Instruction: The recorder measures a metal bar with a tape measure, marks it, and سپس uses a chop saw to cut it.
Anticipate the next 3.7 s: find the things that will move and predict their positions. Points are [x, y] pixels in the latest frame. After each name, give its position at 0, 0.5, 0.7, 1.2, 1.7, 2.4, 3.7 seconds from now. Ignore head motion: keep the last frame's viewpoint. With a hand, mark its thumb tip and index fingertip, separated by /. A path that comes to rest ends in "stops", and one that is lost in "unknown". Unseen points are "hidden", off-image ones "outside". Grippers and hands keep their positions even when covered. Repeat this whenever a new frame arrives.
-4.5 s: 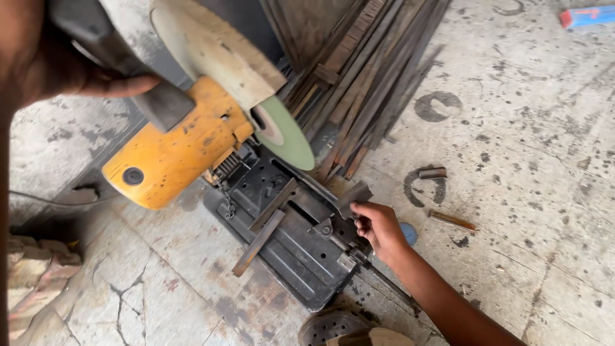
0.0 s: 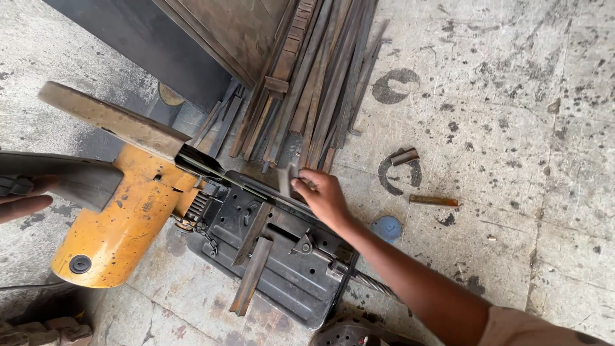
yellow chop saw: hidden hidden hidden [148, 171] [135, 171] [139, 165] [136, 164]
short angle iron piece: [287, 182] [282, 188] [282, 191] [284, 194] [283, 192] [281, 188] [292, 160]
right hand: [295, 183]/[293, 183] [288, 185]/[287, 179] [285, 190]/[283, 183] [285, 191]/[286, 188] [281, 187]/[284, 185] [280, 184]/[283, 181] [298, 153]/[293, 151]

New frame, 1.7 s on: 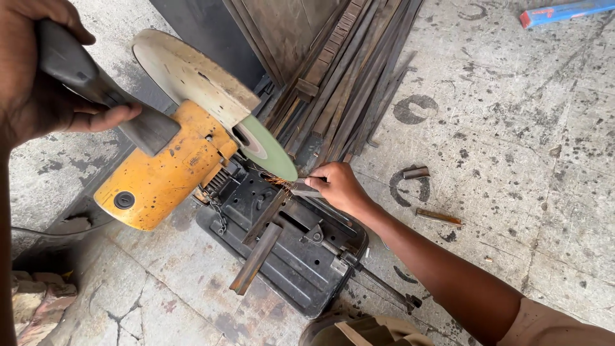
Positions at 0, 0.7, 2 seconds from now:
short angle iron piece: [307, 187] [305, 184] [321, 158]
left hand: [68, 20]/[93, 45] [71, 20]/[92, 43] [67, 14]/[92, 67]
right hand: [307, 182]/[308, 181] [305, 179]/[307, 177] [328, 152]/[323, 150]

